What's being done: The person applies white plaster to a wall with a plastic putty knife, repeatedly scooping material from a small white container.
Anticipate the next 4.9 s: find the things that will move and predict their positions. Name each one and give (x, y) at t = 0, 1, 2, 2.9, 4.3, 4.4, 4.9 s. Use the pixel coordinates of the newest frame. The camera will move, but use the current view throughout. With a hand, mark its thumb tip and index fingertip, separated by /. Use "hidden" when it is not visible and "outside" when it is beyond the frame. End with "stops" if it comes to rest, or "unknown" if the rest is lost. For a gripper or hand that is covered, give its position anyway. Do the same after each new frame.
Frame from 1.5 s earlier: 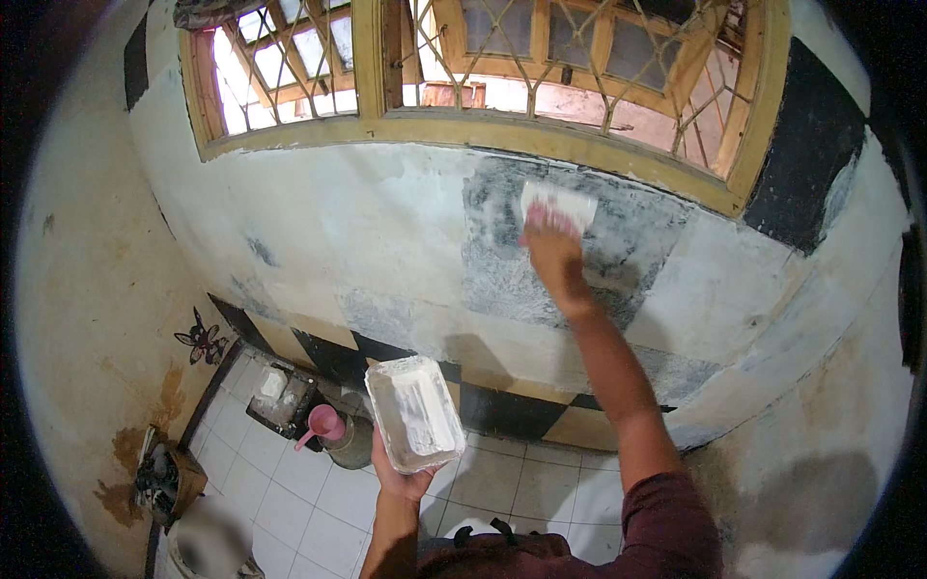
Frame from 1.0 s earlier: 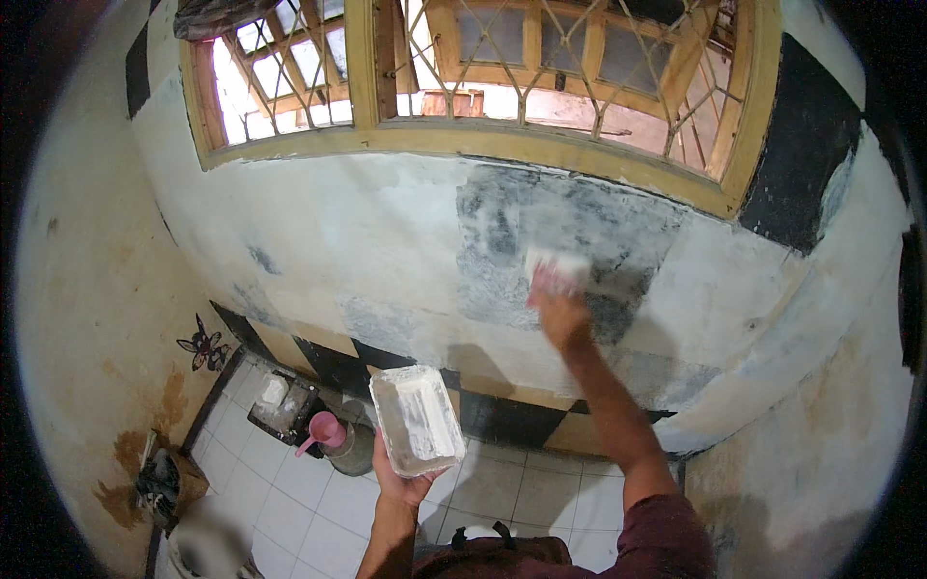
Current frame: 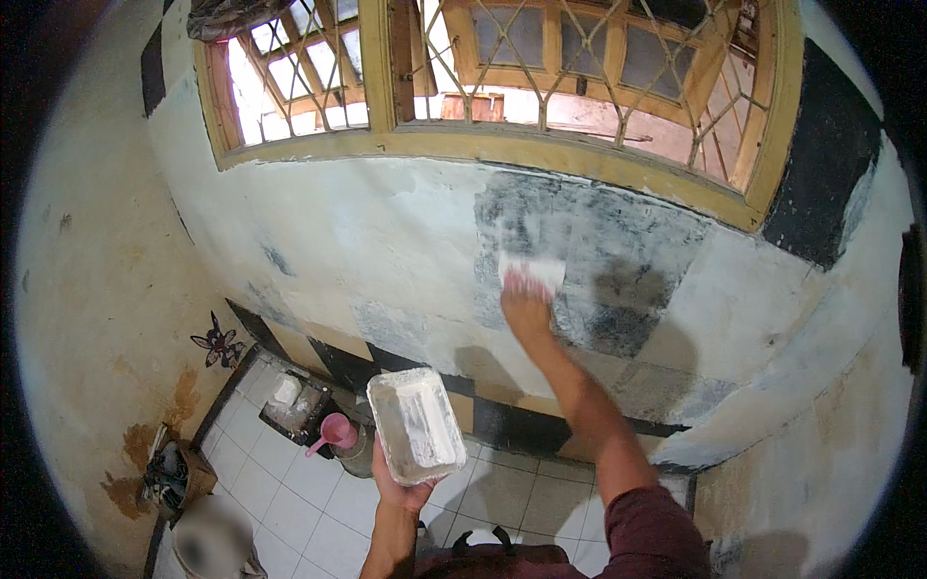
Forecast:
white plastic plaster container: (416, 426) (415, 426) (446, 415) (459, 410) (501, 413) stops
red plastic putty knife: (530, 278) (517, 347) (487, 403) (510, 395) (705, 299) (704, 303) (761, 279)
left hand: (382, 428)/(418, 410) (377, 431)/(416, 413) (403, 418)/(440, 400) (421, 410)/(461, 401) (464, 409)/(505, 403) stops
right hand: (513, 289)/(513, 270) (521, 348)/(519, 350) (501, 385)/(497, 380) (529, 393)/(521, 384) (694, 313)/(700, 289) (696, 319)/(702, 293) (754, 278)/(762, 272)

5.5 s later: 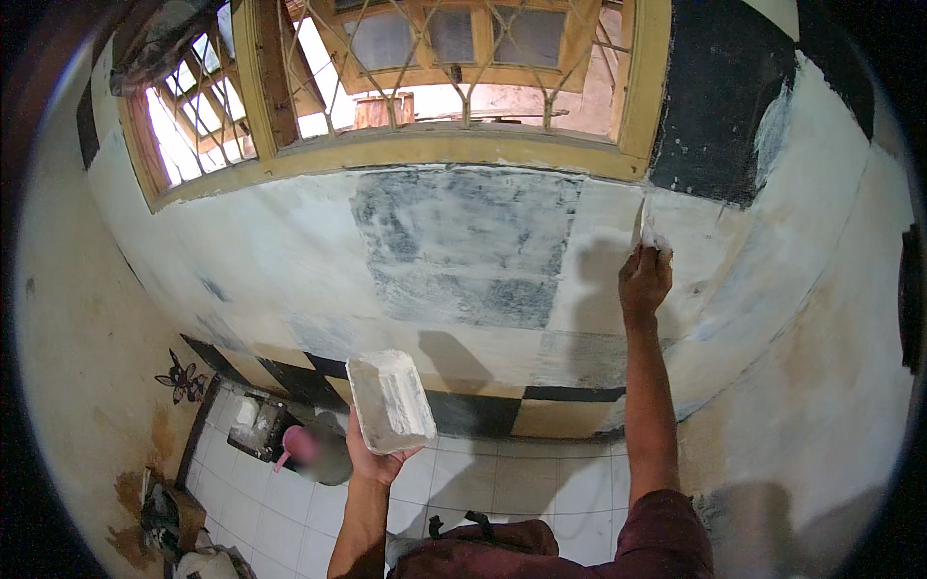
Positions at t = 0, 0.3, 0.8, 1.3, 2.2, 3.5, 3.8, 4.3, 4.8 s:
white plastic plaster container: (391, 401) (449, 409) (478, 401) (496, 396) (461, 409) (472, 407) (466, 407) (494, 393) (480, 396)
red plastic putty knife: (646, 233) (641, 246) (662, 259) (662, 273) (584, 230) (574, 246) (660, 242) (663, 280) (639, 283)
left hand: (355, 406)/(393, 390) (410, 415)/(449, 397) (443, 407)/(482, 388) (455, 403)/(499, 387) (419, 416)/(460, 393) (436, 416)/(475, 394) (429, 417)/(467, 394) (460, 398)/(499, 379) (447, 403)/(488, 379)
right hand: (632, 249)/(638, 237) (633, 266)/(630, 242) (657, 282)/(653, 258) (659, 294)/(655, 282) (582, 251)/(583, 235) (576, 255)/(587, 239) (640, 263)/(650, 242) (652, 290)/(660, 264) (639, 301)/(638, 281)

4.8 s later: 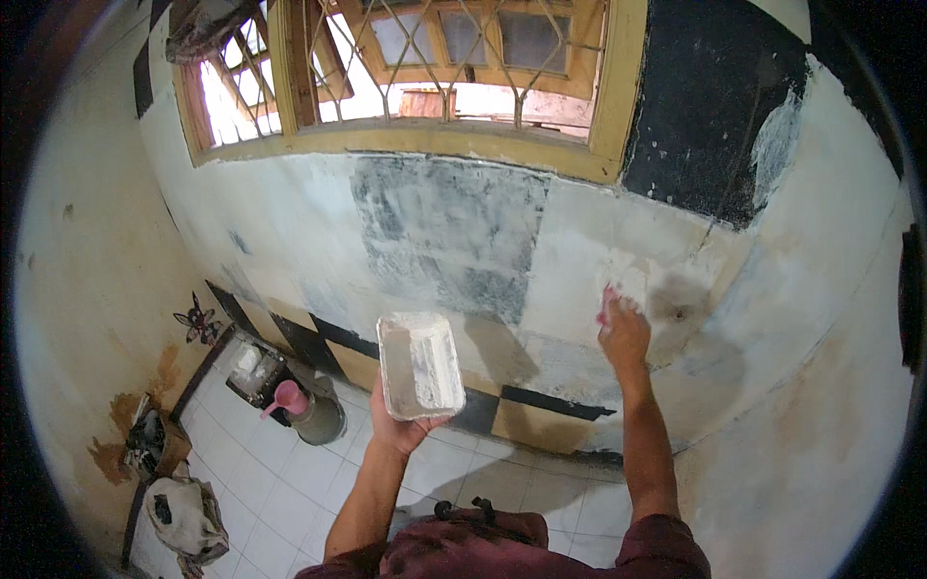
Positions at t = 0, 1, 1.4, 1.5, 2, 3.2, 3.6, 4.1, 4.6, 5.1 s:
white plastic plaster container: (420, 366) (437, 364) (443, 364) (442, 365) (453, 363) (464, 361) (473, 362) (468, 368) (449, 370) (422, 374)
red plastic putty knife: (618, 297) (563, 309) (565, 304) (576, 316) (596, 301) (649, 307) (629, 325) (562, 239) (595, 302) (651, 246)
left hand: (387, 364)/(433, 354) (405, 366)/(447, 353) (406, 364)/(450, 354) (407, 364)/(452, 355) (421, 362)/(463, 354) (431, 358)/(474, 354) (435, 359)/(479, 355) (433, 368)/(475, 363) (412, 367)/(458, 360) (384, 369)/(432, 362)
right hand: (616, 315)/(617, 294) (541, 321)/(544, 304) (548, 328)/(548, 309) (563, 338)/(560, 315) (580, 313)/(578, 294) (640, 321)/(637, 308) (625, 334)/(626, 319) (548, 249)/(555, 245) (577, 325)/(578, 303) (629, 242)/(643, 235)

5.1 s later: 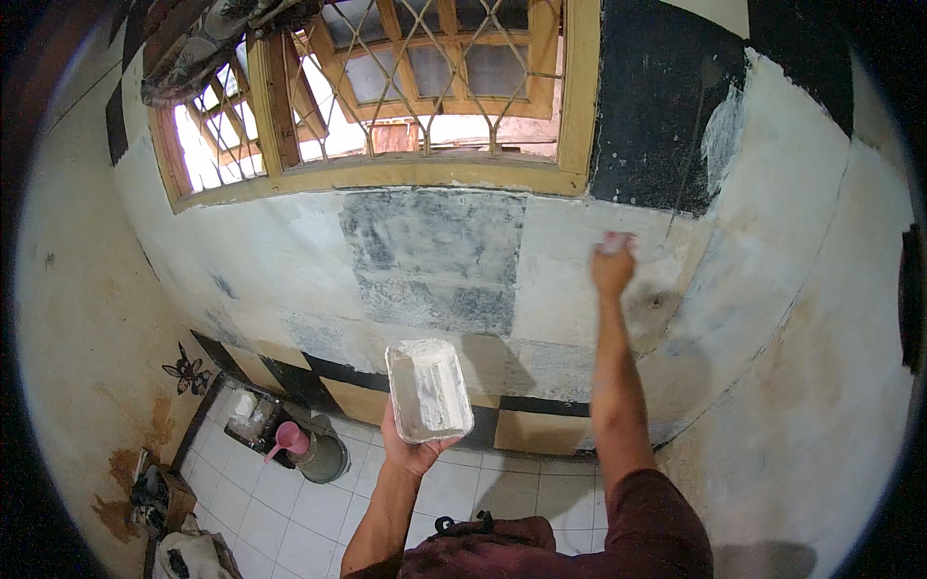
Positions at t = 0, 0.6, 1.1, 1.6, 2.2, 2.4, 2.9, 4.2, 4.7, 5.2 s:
white plastic plaster container: (429, 391) (437, 386) (459, 380) (445, 383) (440, 380) (433, 389) (434, 380) (460, 390) (464, 394) (466, 396)
red plastic putty knife: (614, 243) (606, 290) (601, 232) (524, 222) (532, 255) (533, 335) (486, 338) (502, 381) (529, 382) (607, 309)
left hand: (393, 391)/(435, 379) (399, 393)/(442, 376) (428, 385)/(469, 368) (412, 390)/(453, 373) (401, 391)/(441, 372) (400, 396)/(440, 376) (400, 387)/(439, 367) (422, 392)/(449, 379) (429, 398)/(466, 387) (430, 399)/(469, 388)
right hand: (594, 243)/(605, 235) (586, 310)/(583, 294) (589, 269)/(587, 252) (509, 257)/(512, 241) (514, 283)/(510, 263) (525, 349)/(521, 332) (501, 326)/(491, 319) (501, 374)/(498, 371) (543, 386)/(541, 373) (597, 327)/(603, 314)

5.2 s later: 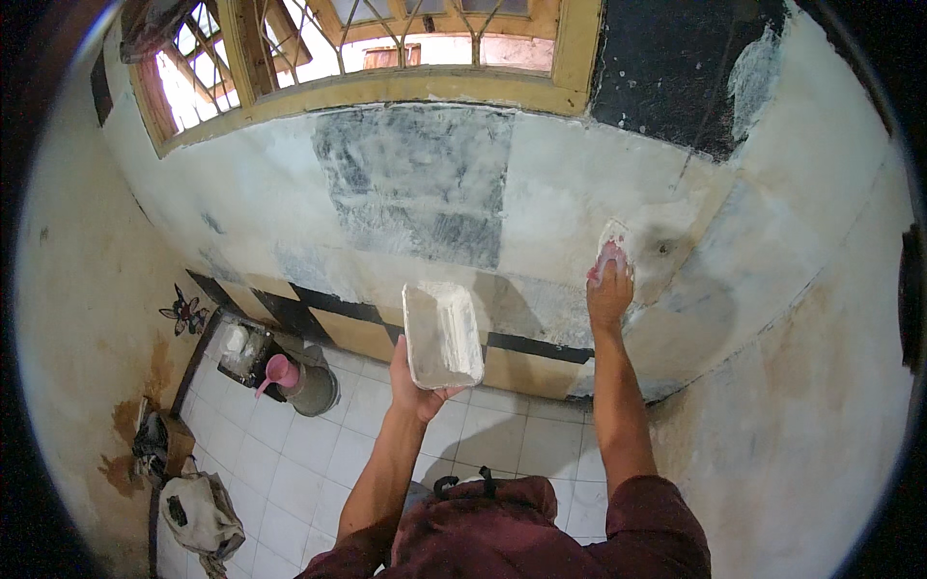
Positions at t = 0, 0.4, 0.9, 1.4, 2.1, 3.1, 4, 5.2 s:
white plastic plaster container: (442, 334) (431, 337) (443, 334) (397, 343) (407, 338) (386, 336) (391, 339) (396, 342)
red plastic putty knife: (611, 252) (607, 230) (662, 240) (549, 224) (574, 267) (527, 211) (543, 243) (517, 263)
left hand: (402, 335)/(447, 325) (392, 337)/(435, 327) (403, 335)/(446, 326) (360, 349)/(401, 333) (372, 339)/(413, 326) (352, 345)/(392, 329) (357, 345)/(398, 329) (359, 348)/(400, 331)
right hand: (598, 271)/(607, 256) (598, 256)/(599, 239) (651, 254)/(660, 246) (546, 232)/(562, 222) (564, 277)/(573, 263) (506, 247)/(503, 231) (535, 264)/(529, 250) (514, 287)/(502, 275)

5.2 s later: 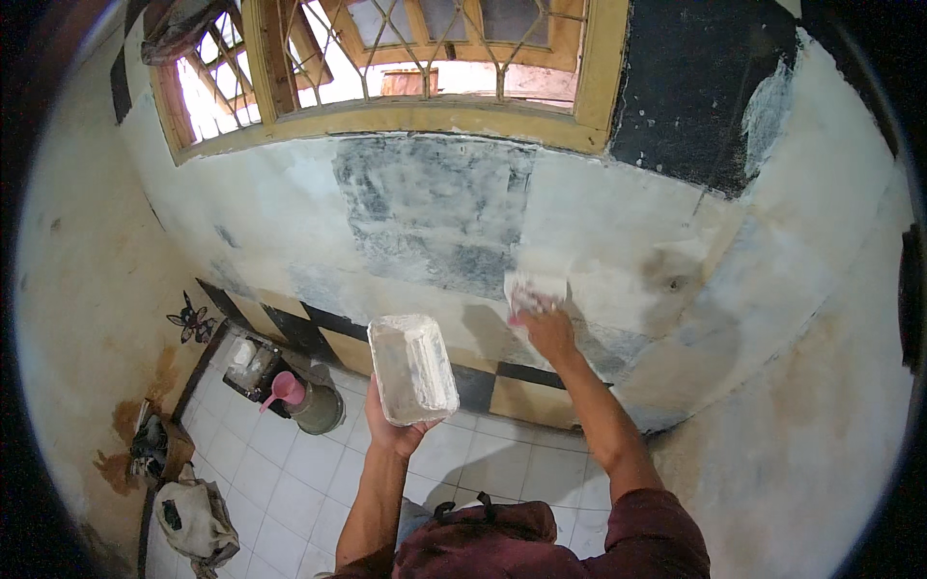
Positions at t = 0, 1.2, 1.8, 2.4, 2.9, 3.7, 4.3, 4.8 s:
white plastic plaster container: (413, 369) (383, 370) (399, 364) (406, 366) (407, 364) (417, 368) (447, 363) (446, 356)
red plastic putty knife: (535, 295) (532, 291) (567, 325) (545, 302) (586, 329) (630, 306) (611, 262) (661, 261)
left hand: (376, 372)/(418, 359) (350, 378)/(388, 360) (365, 368)/(405, 354) (371, 370)/(411, 355) (371, 366)/(413, 352) (379, 368)/(424, 353) (410, 358)/(454, 349) (408, 354)/(453, 345)
right hand: (530, 319)/(519, 307) (527, 309)/(542, 284) (568, 344)/(568, 326) (550, 312)/(554, 296) (587, 345)/(585, 334) (615, 306)/(624, 295) (616, 274)/(621, 265) (636, 265)/(647, 249)

